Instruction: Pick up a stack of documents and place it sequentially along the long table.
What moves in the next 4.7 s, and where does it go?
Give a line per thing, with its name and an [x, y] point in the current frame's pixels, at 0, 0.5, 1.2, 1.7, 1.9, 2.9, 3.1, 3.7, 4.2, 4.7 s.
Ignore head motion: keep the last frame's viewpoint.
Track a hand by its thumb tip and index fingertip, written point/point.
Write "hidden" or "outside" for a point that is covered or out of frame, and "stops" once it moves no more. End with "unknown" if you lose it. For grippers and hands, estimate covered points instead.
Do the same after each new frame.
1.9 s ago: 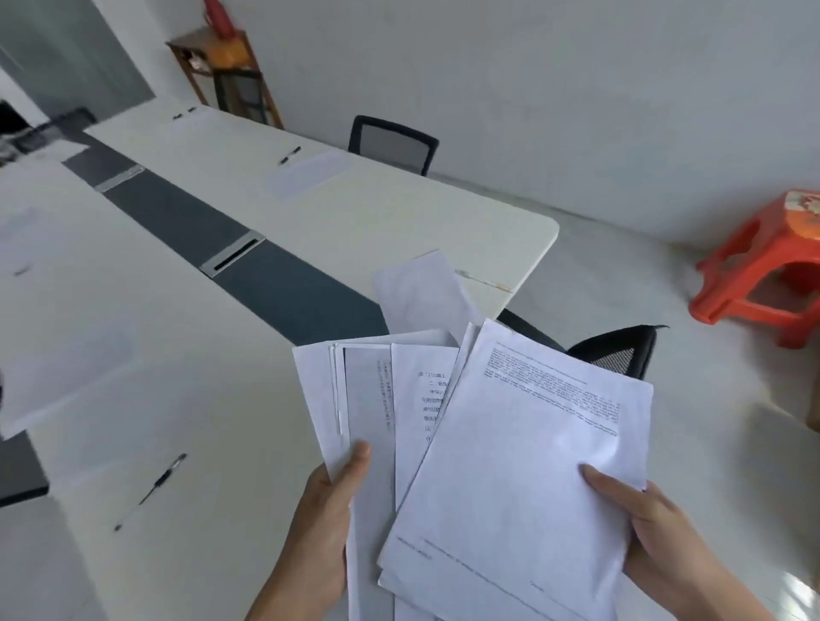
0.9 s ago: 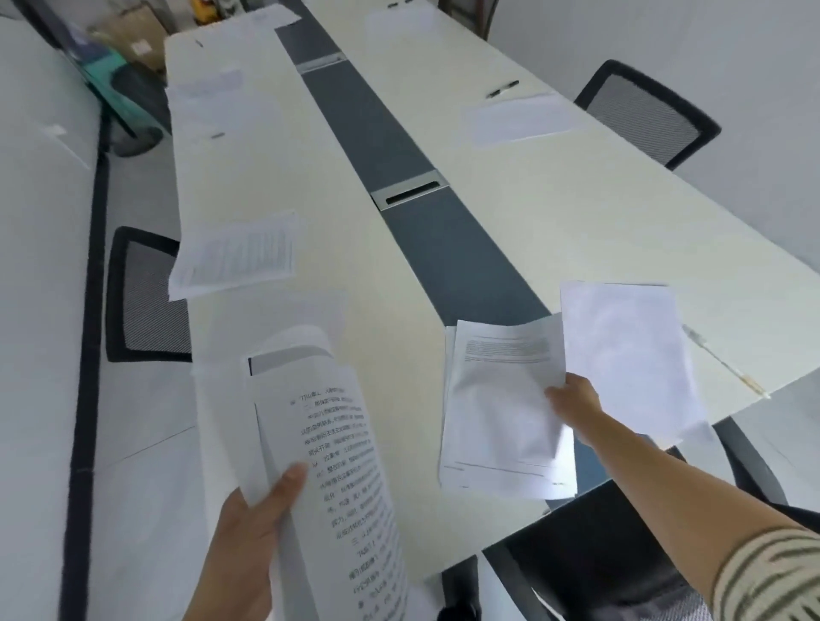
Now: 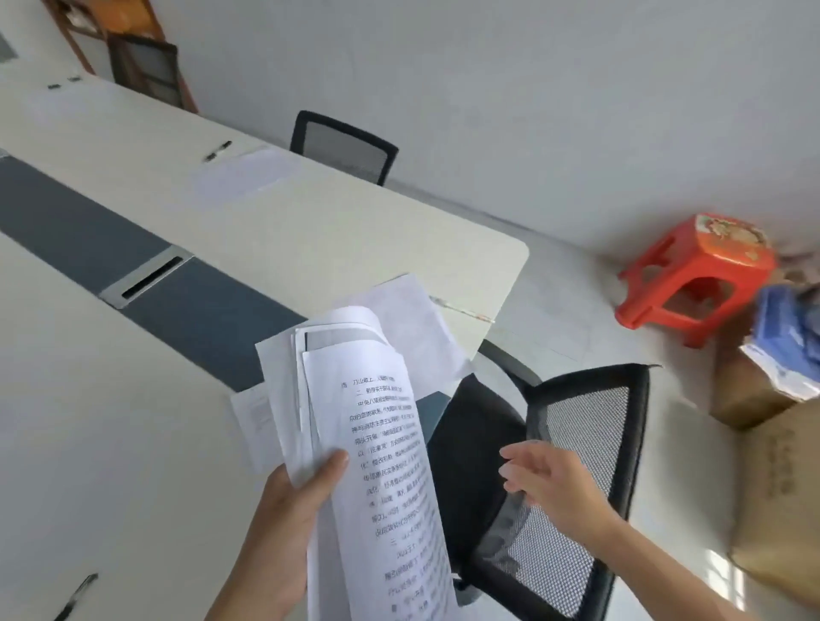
document stack with dense Chinese text: [378, 487] [819, 555] outside [794, 200] [735, 147] [500, 65] [462, 57] [389, 55] [328, 41] [273, 77]
document stack with bar chart page: [284, 397] [774, 424] outside [764, 132] [713, 94] [465, 32] [433, 23] [360, 20] [301, 18] [281, 34]
left hand: [349, 457]/[358, 432] outside outside [806, 154]/[780, 170] [753, 109]/[725, 128] [490, 41]/[484, 50] [456, 30]/[451, 41] [380, 21]/[378, 36] [321, 20]/[321, 31] [289, 28]/[286, 43]
right hand: [505, 468]/[498, 458] outside outside outside [790, 217]/[786, 213] [532, 84]/[528, 81] [491, 70]/[487, 69] [391, 41]/[386, 53] [329, 32]/[324, 36] [268, 50]/[262, 58]

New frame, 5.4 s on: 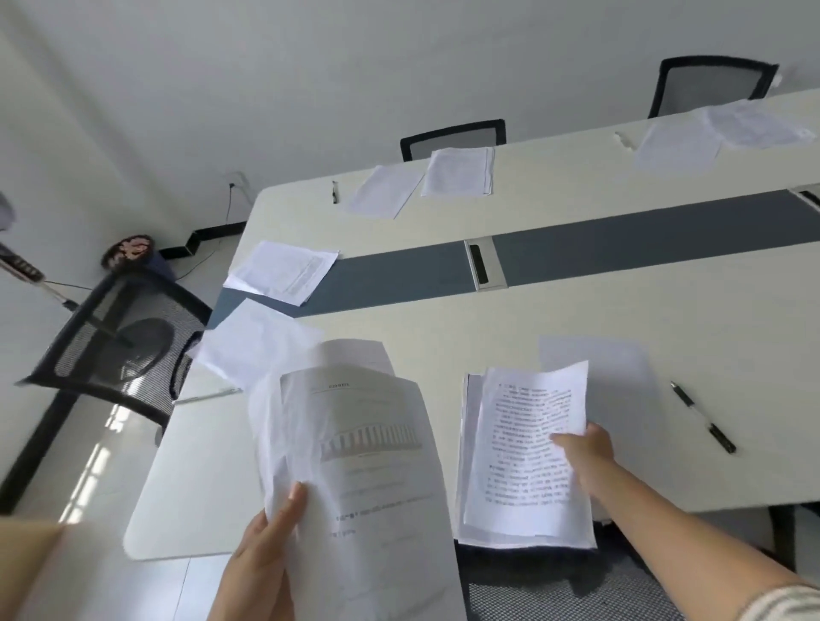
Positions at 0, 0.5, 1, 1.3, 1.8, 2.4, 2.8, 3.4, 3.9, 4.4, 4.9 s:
document stack with dense Chinese text: [528, 455] [503, 419] stops
document stack with bar chart page: [365, 493] [436, 444] outside outside outside outside outside outside stops
left hand: [308, 487]/[337, 482] [425, 425]/[447, 435] outside outside outside outside outside outside outside outside outside
right hand: [551, 441]/[554, 433] [566, 435]/[556, 440] outside outside outside outside outside outside outside outside outside

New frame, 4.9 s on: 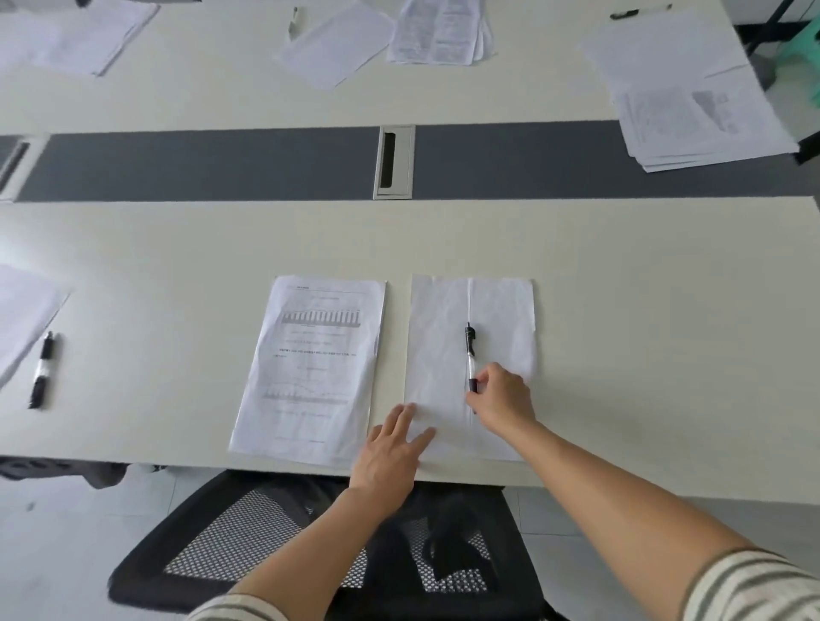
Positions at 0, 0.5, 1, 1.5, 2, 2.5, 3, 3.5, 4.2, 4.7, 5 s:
document stack with bar chart page: [314, 369] [314, 369] [321, 365] [328, 322] [348, 351] [348, 356] [350, 356] [354, 346] [354, 346] [354, 346] hidden
blank sheet with center crease: [470, 362] [470, 357] [470, 357] [470, 357] [470, 357] [466, 365] [453, 365] [451, 370] [451, 370] hidden hidden
left hand: [412, 453]/[433, 418] [302, 409]/[286, 380] [264, 413]/[250, 370] [249, 345]/[253, 337] [269, 393]/[263, 359] [301, 430]/[304, 389] [299, 428]/[300, 390] [228, 495]/[236, 481] outside outside outside
right hand: [471, 392]/[478, 383] [413, 396]/[418, 379] [328, 356]/[329, 352] [330, 359]/[344, 340] [358, 379]/[384, 382] [432, 411]/[455, 368] [421, 409]/[447, 368] [385, 487]/[383, 473] outside outside outside

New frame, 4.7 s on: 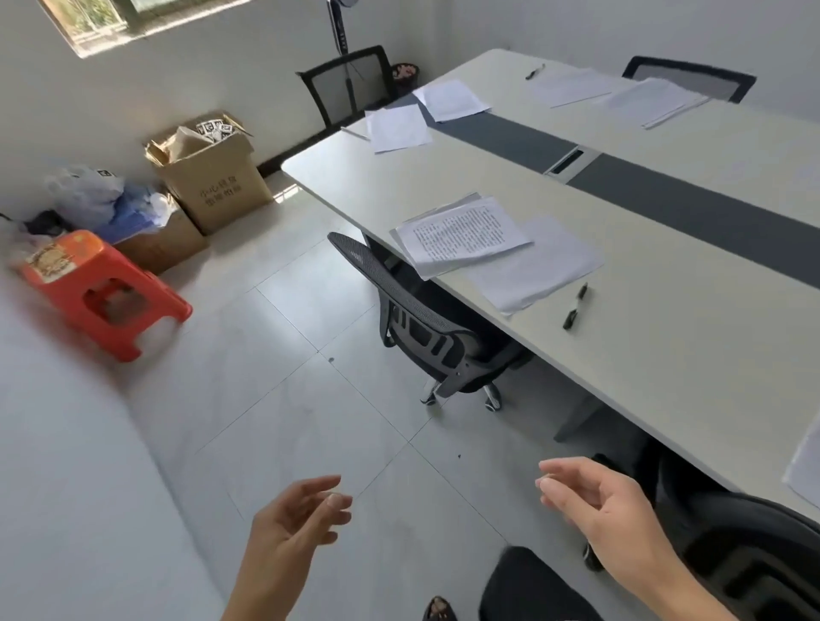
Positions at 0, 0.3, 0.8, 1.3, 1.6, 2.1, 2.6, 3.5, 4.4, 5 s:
document stack with dense Chinese text: [461, 234] [461, 234] [461, 234] [461, 234] [459, 256] [446, 260] [474, 188] [442, 232] stops
blank white sheet: [538, 266] [538, 266] [538, 266] [538, 266] [538, 266] [538, 266] [538, 266] [538, 266] [504, 265] [503, 268]
left hand: [342, 496]/[342, 486] [347, 359]/[347, 355] [357, 208]/[363, 222] [385, 179]/[390, 179] [414, 206]/[418, 207] [429, 214]/[431, 216] [427, 138]/[430, 145] [398, 203]/[406, 198] [407, 235]/[422, 222] [408, 237]/[422, 222]
right hand: [542, 491]/[537, 477] [495, 366]/[493, 356] [459, 245]/[459, 238] [433, 224]/[437, 223] [441, 233]/[458, 230] [432, 260]/[440, 242] [478, 159]/[483, 145] [455, 222]/[457, 223] [464, 263]/[492, 254] [563, 308]/[565, 317]

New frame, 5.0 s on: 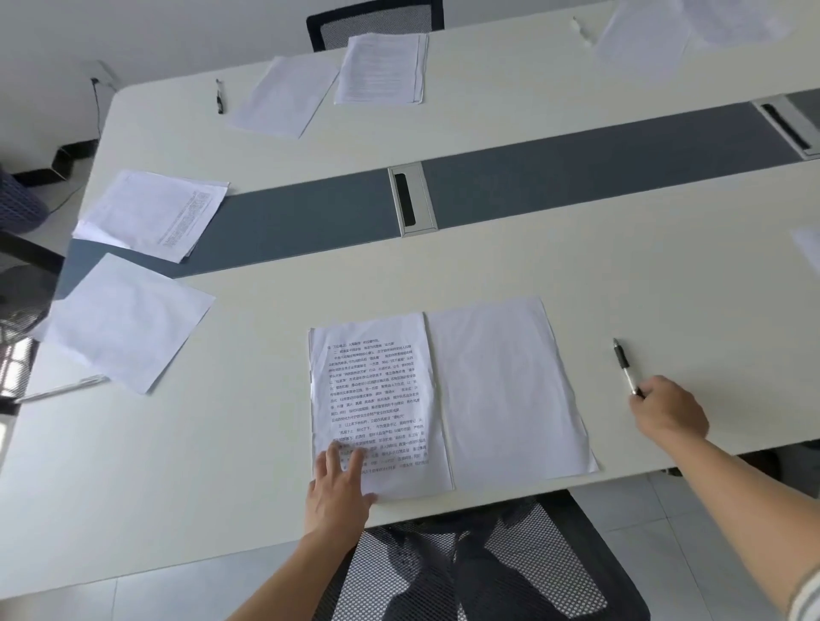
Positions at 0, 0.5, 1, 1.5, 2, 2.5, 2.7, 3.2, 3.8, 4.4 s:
black and clear pen: [628, 371] [491, 404] stops
left hand: [379, 488]/[366, 442] [379, 488]/[364, 441] [366, 474]/[359, 449] outside outside outside outside outside outside outside
right hand: [638, 397]/[642, 400] [493, 421]/[500, 421] [496, 439]/[499, 432] outside outside outside outside outside outside outside

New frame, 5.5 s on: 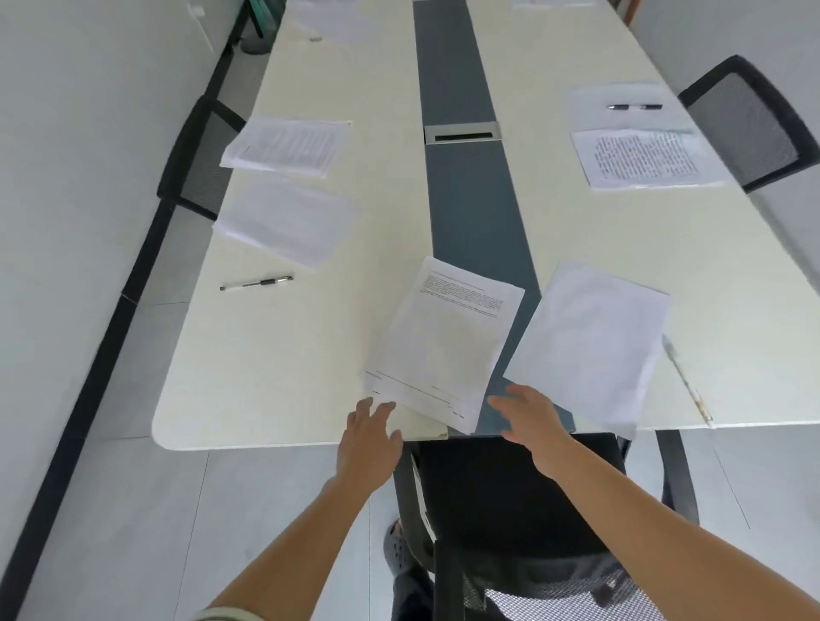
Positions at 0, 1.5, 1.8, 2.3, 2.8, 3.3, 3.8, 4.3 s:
document stack with short paragraph on top page: [445, 342] [428, 349] [433, 357] [433, 337] [436, 334] [441, 334] [439, 333] [433, 337]
blank white sheet: [591, 346] [591, 346] [591, 346] [557, 340] stops
white and orange pen: [687, 380] [687, 380] [687, 380] [687, 380] [687, 380] [598, 326] [552, 329] [545, 336]
left hand: [396, 424]/[391, 396] [370, 340]/[371, 337] [383, 388]/[380, 364] [420, 398]/[413, 361] [421, 397]/[413, 359] [422, 398]/[414, 358] [421, 399]/[413, 361] [397, 458]/[402, 446]
right hand: [490, 402]/[503, 387] [459, 346]/[468, 352] [460, 367]/[473, 374] [539, 385]/[553, 350] [585, 362]/[604, 338] [600, 344]/[602, 340] [549, 353]/[561, 348] [499, 458]/[496, 445]

